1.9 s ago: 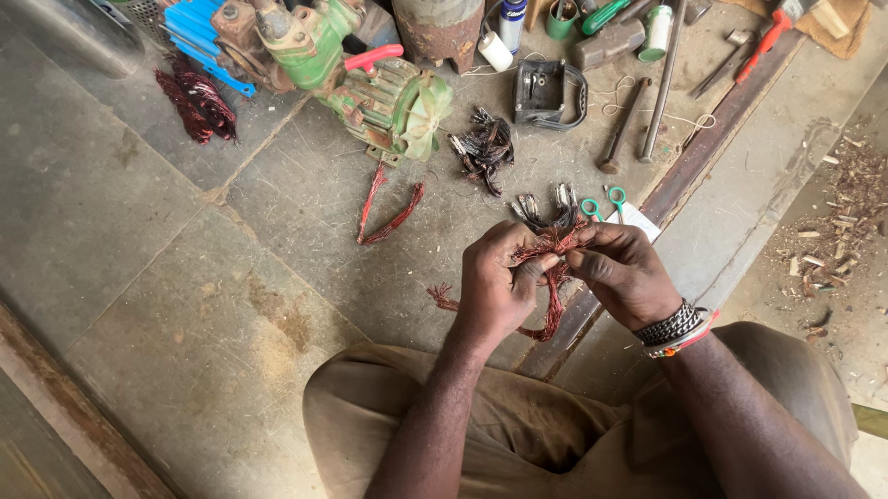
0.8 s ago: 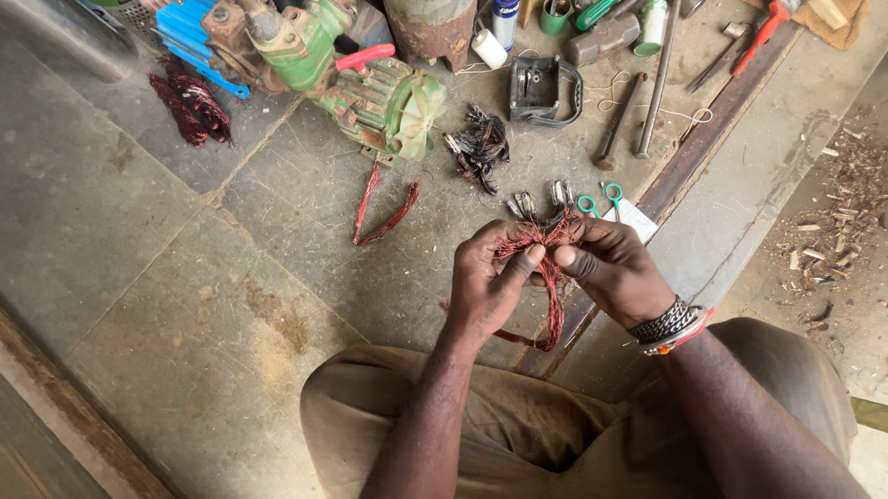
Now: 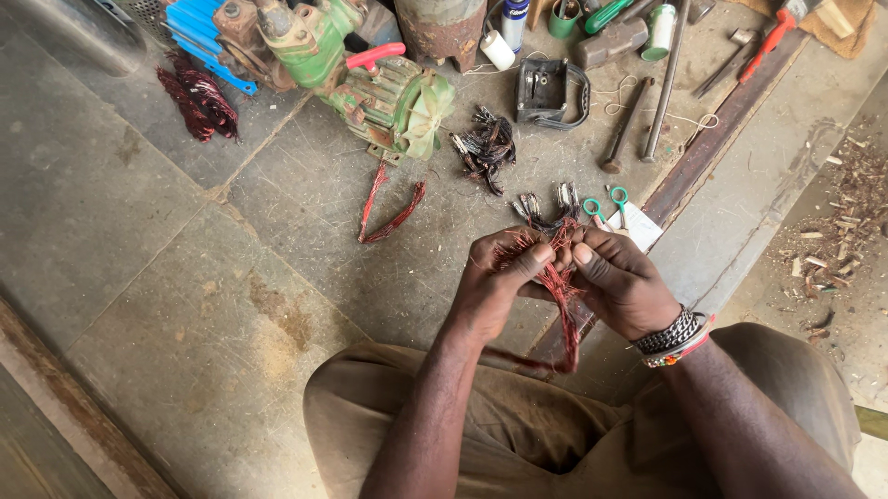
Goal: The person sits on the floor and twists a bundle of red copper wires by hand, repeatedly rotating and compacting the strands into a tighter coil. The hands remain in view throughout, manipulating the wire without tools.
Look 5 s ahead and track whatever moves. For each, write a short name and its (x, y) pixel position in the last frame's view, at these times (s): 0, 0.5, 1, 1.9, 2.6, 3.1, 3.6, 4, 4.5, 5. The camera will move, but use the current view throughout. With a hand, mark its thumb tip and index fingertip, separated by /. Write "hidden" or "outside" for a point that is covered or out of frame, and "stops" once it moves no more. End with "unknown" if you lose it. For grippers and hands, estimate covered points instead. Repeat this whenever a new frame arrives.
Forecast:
red copper wire bundle: (566, 316) (571, 312) (556, 313) (562, 314) (568, 318) (568, 316) (581, 320) (593, 325) (583, 321) (586, 323)
right hand: (583, 254)/(568, 259) (598, 271)/(593, 267) (572, 254)/(563, 242) (566, 252)/(560, 244) (570, 248)/(558, 238) (567, 253)/(560, 242) (565, 251)/(561, 246) (580, 251)/(567, 244) (573, 249)/(569, 242) (570, 251)/(564, 243)

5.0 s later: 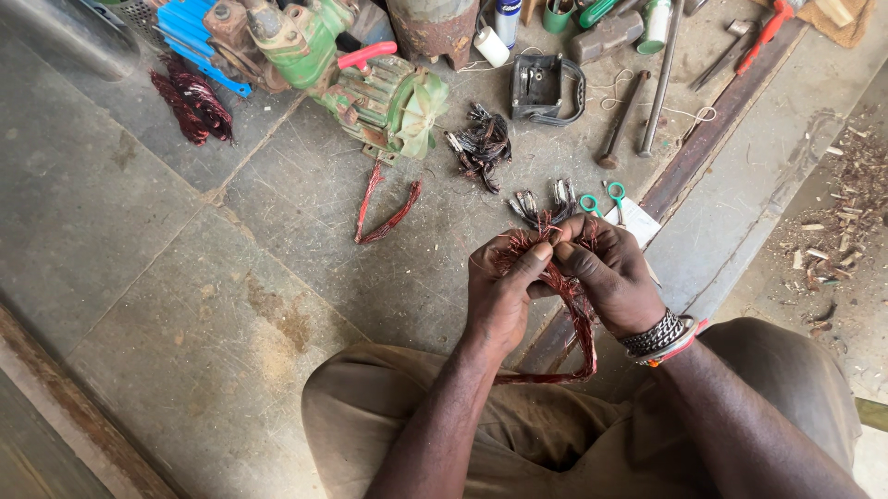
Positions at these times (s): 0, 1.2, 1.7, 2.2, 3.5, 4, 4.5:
red copper wire bundle: (581, 322) (575, 315) (572, 314) stops
right hand: (564, 249)/(559, 241) (561, 242)/(556, 238) (572, 244)/(565, 236) (577, 240)/(565, 239) (583, 248)/(578, 243) (567, 246)/(562, 236) (570, 245)/(559, 243)

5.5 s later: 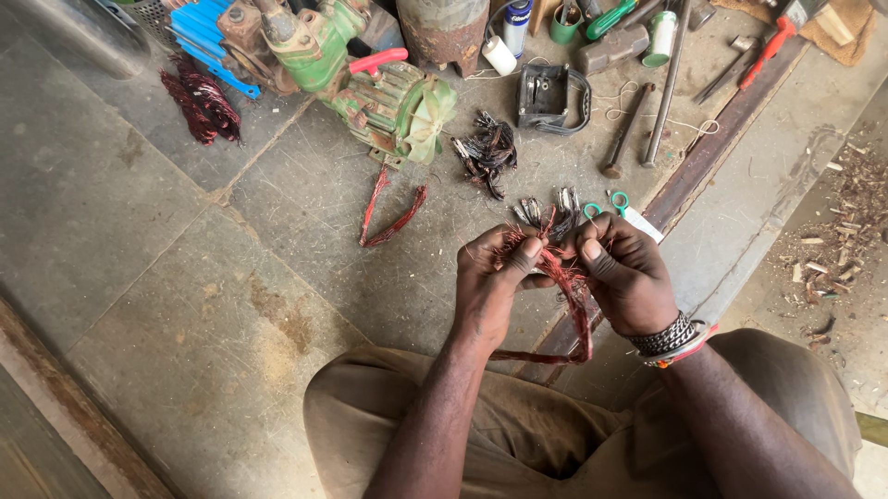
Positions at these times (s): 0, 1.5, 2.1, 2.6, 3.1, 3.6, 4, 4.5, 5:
red copper wire bundle: (579, 313) (549, 317) (546, 309) (554, 314) (568, 326) (568, 326) (555, 324) (556, 327) (567, 327)
left hand: (533, 241)/(541, 244) (538, 243)/(535, 244) (540, 252)/(539, 245) (541, 252)/(542, 249) (547, 257)/(554, 252) (541, 256)/(548, 254) (547, 261)/(551, 252) (534, 248)/(538, 249) (544, 248)/(544, 253)
right hand: (589, 247)/(582, 244) (556, 285)/(554, 271) (593, 254)/(593, 231) (562, 267)/(560, 254) (567, 268)/(560, 261) (607, 273)/(585, 277) (580, 270)/(567, 266) (590, 263)/(584, 267) (573, 264)/(567, 263)

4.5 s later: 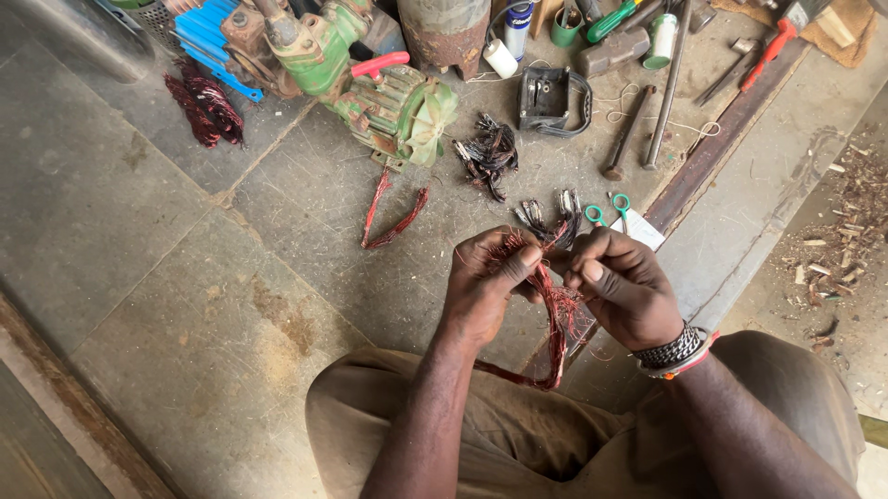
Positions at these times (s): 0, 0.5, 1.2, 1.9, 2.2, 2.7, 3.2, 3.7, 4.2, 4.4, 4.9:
red copper wire bundle: (556, 327) (567, 327) (567, 330) (567, 327) (567, 328) (567, 329) (565, 323) (567, 324) (567, 321) (565, 321) (573, 333)
left hand: (534, 248)/(538, 249) (544, 249)/(545, 253) (548, 267)/(557, 262) (553, 260)/(559, 260) (552, 260)/(558, 257) (555, 261)/(559, 260) (552, 260)/(558, 255) (556, 260)/(559, 258) (561, 262)/(564, 260) (559, 266)/(561, 263) (557, 273)/(559, 276)
right hand: (590, 264)/(585, 267) (573, 265)/(568, 263) (600, 276)/(586, 274) (578, 277)/(571, 266) (580, 274)/(570, 263) (581, 276)/(570, 262) (580, 267)/(571, 256) (580, 267)/(572, 257) (585, 266)/(569, 254) (584, 268)/(575, 258) (573, 278)/(573, 272)

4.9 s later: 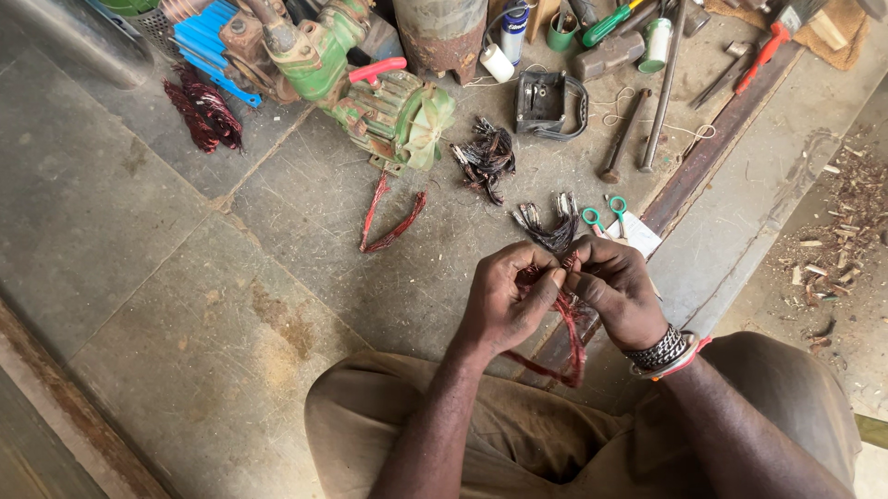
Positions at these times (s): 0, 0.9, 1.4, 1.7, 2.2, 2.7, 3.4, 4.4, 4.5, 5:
red copper wire bundle: (573, 334) (585, 338) (553, 346) (539, 343) (525, 321) (539, 325) (572, 332) (582, 339) stops
left hand: (556, 275)/(558, 277) (542, 252)/(549, 262) (552, 276)/(556, 283) (541, 262)/(547, 269) (521, 252)/(527, 262) (538, 253)/(528, 256) (541, 258)/(544, 262) (540, 259)/(543, 263) (542, 263)/(546, 265) (547, 271)/(550, 270)
right hand: (573, 280)/(572, 273) (588, 276)/(579, 278) (565, 311)/(558, 305) (557, 317)/(550, 307) (541, 332)/(547, 336) (576, 294)/(576, 275) (555, 282)/(549, 267) (565, 277)/(566, 266) (567, 280)/(565, 261) (565, 268)/(557, 263)

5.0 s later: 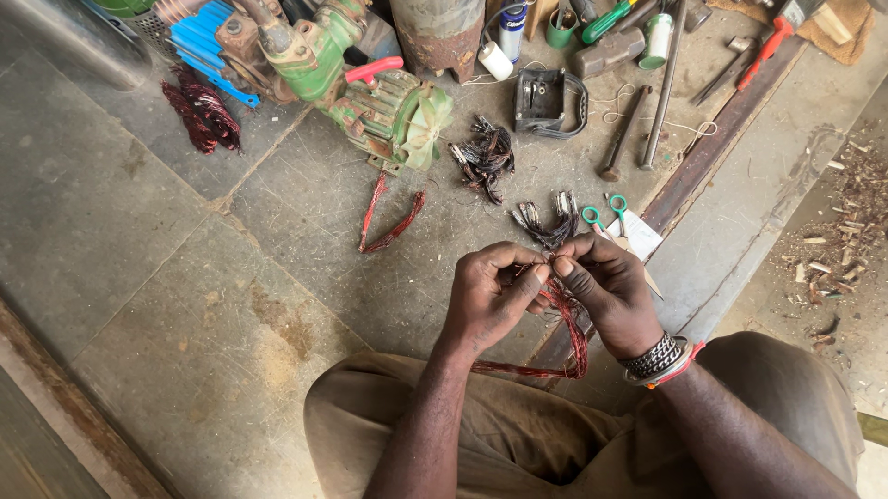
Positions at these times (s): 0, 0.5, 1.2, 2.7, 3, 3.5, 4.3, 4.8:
right hand: (562, 266)/(554, 262) (561, 266)/(555, 264) (570, 273)/(565, 262) (566, 273)/(573, 243) (567, 271)/(586, 249) (569, 273)/(572, 266) (574, 270)/(576, 268) (576, 268)/(572, 257)

